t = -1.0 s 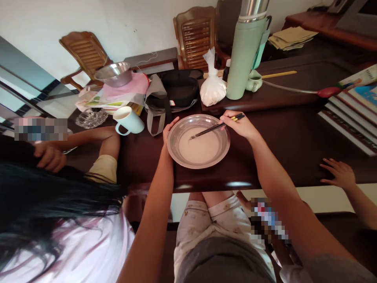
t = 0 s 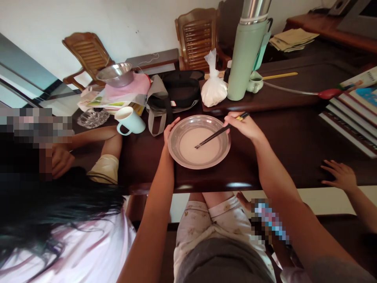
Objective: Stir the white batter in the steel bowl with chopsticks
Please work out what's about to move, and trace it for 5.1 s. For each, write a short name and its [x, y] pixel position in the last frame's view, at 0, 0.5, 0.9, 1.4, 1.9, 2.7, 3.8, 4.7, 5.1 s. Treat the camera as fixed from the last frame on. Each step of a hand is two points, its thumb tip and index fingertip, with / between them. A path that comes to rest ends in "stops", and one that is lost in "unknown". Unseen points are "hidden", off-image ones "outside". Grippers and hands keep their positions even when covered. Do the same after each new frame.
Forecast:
pair of black chopsticks with gold bands: [221, 130] [218, 126] [221, 125] [227, 129] [216, 130] [218, 127] [220, 128] [234, 126] [234, 127]
right hand: [224, 117]/[223, 126] [223, 118]/[225, 123] [225, 116]/[225, 122] [228, 114]/[227, 123] [223, 119]/[224, 125] [224, 118]/[225, 123] [226, 117]/[226, 125] [234, 109]/[233, 121] [234, 110]/[233, 122]

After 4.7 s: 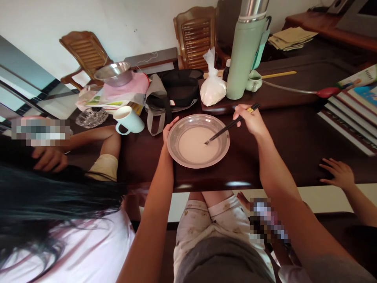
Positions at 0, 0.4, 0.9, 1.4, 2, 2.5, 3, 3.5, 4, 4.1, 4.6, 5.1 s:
pair of black chopsticks with gold bands: [232, 124] [232, 125] [219, 129] [219, 124] [219, 129] [220, 123] [227, 126] [216, 130] [219, 124] [227, 125] [220, 130] [217, 125]
right hand: [232, 108]/[231, 120] [231, 109]/[230, 121] [223, 115]/[223, 125] [222, 114]/[225, 123] [221, 115]/[224, 124] [224, 114]/[226, 122] [227, 110]/[227, 122] [220, 116]/[222, 125] [222, 113]/[223, 122] [226, 109]/[227, 121] [223, 116]/[224, 122] [222, 116]/[223, 121]

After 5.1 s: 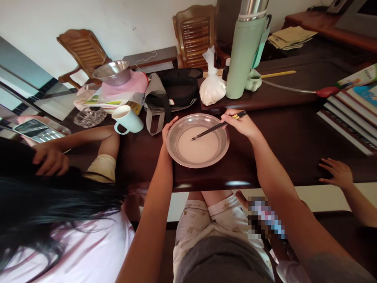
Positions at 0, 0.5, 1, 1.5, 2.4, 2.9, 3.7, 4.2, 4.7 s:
pair of black chopsticks with gold bands: [219, 126] [229, 126] [220, 130] [218, 126] [229, 125] [220, 130] [217, 130] [223, 124] [227, 129]
right hand: [223, 117]/[225, 122] [230, 112]/[228, 120] [224, 116]/[225, 123] [223, 117]/[225, 122] [229, 110]/[229, 122] [222, 117]/[223, 126] [220, 118]/[223, 127] [225, 113]/[227, 122] [226, 112]/[227, 124]

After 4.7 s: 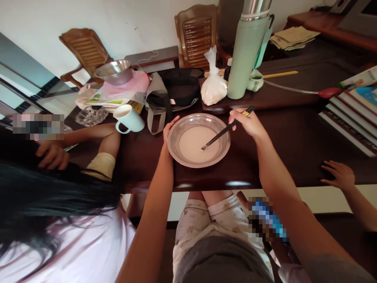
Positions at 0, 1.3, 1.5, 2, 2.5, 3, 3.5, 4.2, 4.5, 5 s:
pair of black chopsticks with gold bands: [227, 128] [217, 130] [228, 126] [219, 129] [219, 125] [226, 124] [222, 128] [225, 126] [220, 125] [226, 125]
right hand: [227, 111]/[228, 123] [222, 117]/[223, 125] [227, 111]/[228, 122] [222, 116]/[225, 125] [224, 115]/[224, 123] [227, 110]/[227, 121] [224, 114]/[225, 124] [230, 116]/[231, 123] [221, 116]/[224, 122] [226, 112]/[228, 122]

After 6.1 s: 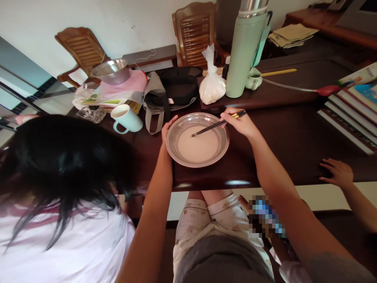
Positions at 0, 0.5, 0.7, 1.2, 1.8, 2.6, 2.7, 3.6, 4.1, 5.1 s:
pair of black chopsticks with gold bands: [219, 124] [224, 125] [214, 127] [220, 125] [214, 128] [214, 125] [223, 123] [216, 128] [210, 124] [225, 125]
right hand: [221, 115]/[222, 123] [225, 111]/[225, 122] [218, 119]/[219, 125] [222, 114]/[224, 123] [219, 117]/[223, 122] [219, 117]/[222, 122] [223, 112]/[224, 119] [220, 112]/[221, 123] [216, 112]/[217, 120] [228, 106]/[227, 120]

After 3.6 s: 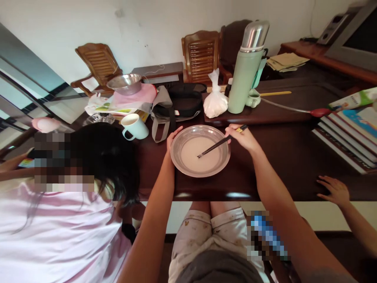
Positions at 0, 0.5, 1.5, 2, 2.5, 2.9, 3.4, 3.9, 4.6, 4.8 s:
pair of black chopsticks with gold bands: [222, 141] [216, 138] [230, 139] [221, 140] [232, 134] [232, 137] [224, 142] [226, 137] [222, 137] [223, 143]
right hand: [226, 128]/[226, 137] [223, 128]/[222, 135] [233, 124]/[231, 135] [229, 129]/[228, 136] [234, 123]/[233, 133] [235, 123]/[234, 133] [229, 128]/[228, 137] [229, 128]/[228, 135] [226, 129]/[225, 136] [226, 129]/[226, 138]

